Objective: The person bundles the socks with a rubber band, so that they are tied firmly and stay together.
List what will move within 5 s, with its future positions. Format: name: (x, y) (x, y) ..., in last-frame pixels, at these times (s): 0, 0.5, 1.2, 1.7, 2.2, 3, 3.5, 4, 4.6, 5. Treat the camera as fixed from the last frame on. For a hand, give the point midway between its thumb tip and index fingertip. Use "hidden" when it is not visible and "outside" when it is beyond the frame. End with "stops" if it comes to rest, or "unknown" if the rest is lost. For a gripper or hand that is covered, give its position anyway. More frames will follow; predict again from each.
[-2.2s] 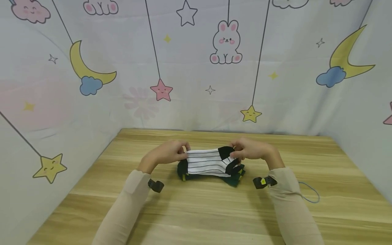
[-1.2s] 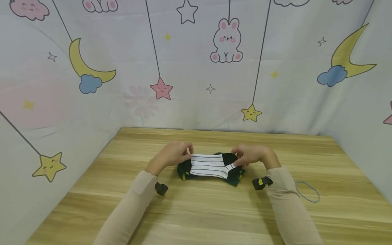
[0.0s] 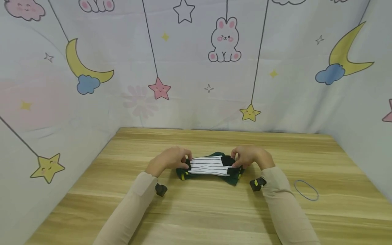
stack of striped and dark green socks: (208, 167) (208, 167) (207, 173) (207, 178) (206, 179) (205, 179) (202, 179) (197, 179) (195, 181) (194, 182)
left hand: (187, 164) (190, 163) (188, 171) (187, 176) (188, 175) (198, 158) (202, 158) stops
right hand: (229, 163) (228, 162) (231, 166) (228, 166) (225, 163) (217, 158) (211, 157) (205, 157) stops

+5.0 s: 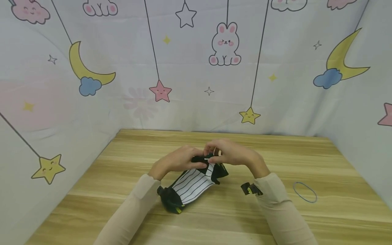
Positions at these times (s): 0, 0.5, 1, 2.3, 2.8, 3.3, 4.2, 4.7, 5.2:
stack of striped and dark green socks: (195, 183) (194, 183) (194, 182) (192, 181) (191, 180) (190, 178) (188, 177) stops
left hand: (203, 162) (203, 162) (201, 163) (199, 161) (199, 157) (197, 152) (196, 152) stops
right hand: (203, 159) (204, 159) (211, 156) (235, 154) (244, 155) (250, 158) (257, 166) (258, 172) (260, 176)

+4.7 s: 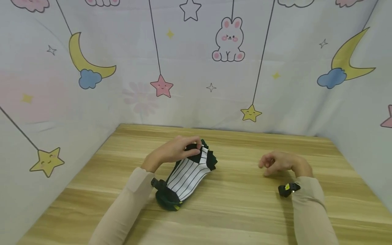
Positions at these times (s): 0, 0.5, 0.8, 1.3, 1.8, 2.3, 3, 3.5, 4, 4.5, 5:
blue rubber band: (306, 192) (306, 192) (306, 192) (306, 192) (306, 192) (306, 192) (306, 192) (300, 190) (295, 184) (286, 175) (271, 163)

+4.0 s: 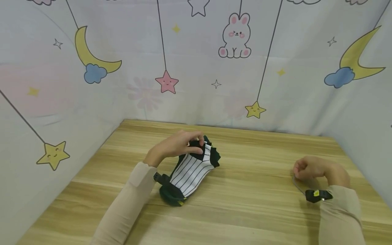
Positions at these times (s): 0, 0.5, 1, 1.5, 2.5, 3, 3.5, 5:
stack of striped and dark green socks: (191, 171) (190, 173) (190, 172) (191, 169) (196, 164) (196, 163) (196, 163) (199, 153)
blue rubber band: (301, 183) (291, 173) (278, 161) (253, 142) (235, 139) (228, 134) (230, 136) (216, 139)
left hand: (199, 148) (198, 150) (197, 149) (196, 147) (197, 141) (196, 140) (196, 140) (194, 131)
right hand: (292, 175) (284, 164) (273, 152) (252, 134) (232, 133) (226, 131) (226, 135) (203, 135)

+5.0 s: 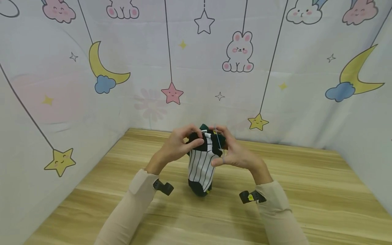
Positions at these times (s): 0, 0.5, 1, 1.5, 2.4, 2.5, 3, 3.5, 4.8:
stack of striped and dark green socks: (203, 161) (203, 167) (204, 167) (210, 161) (224, 144) (223, 145) (220, 149) (211, 156) (200, 155)
blue rubber band: (220, 148) (216, 151) (216, 149) (210, 134) (222, 132) (222, 133) (220, 138) hidden (208, 143)
left hand: (198, 140) (204, 147) (207, 141) (203, 130) (208, 136) (210, 138) (205, 139) (205, 140) (201, 134)
right hand: (207, 143) (201, 149) (202, 149) (210, 140) (234, 126) (233, 127) (225, 130) (212, 138) (209, 136)

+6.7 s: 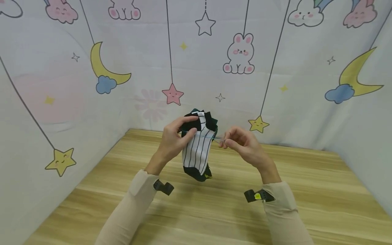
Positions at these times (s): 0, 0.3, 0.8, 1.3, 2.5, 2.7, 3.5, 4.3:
stack of striped and dark green socks: (198, 145) (195, 143) (193, 142) (192, 137) (195, 147) (198, 151) (193, 163) (196, 165)
blue rubber band: (212, 138) (209, 139) (212, 149) (217, 140) (221, 137) (221, 137) (207, 144) (203, 145)
left hand: (193, 124) (190, 123) (186, 121) (182, 116) (190, 121) (193, 124) (202, 134) (206, 135)
right hand: (221, 142) (220, 145) (219, 167) (240, 136) (214, 125) (213, 126) (196, 144) (202, 148)

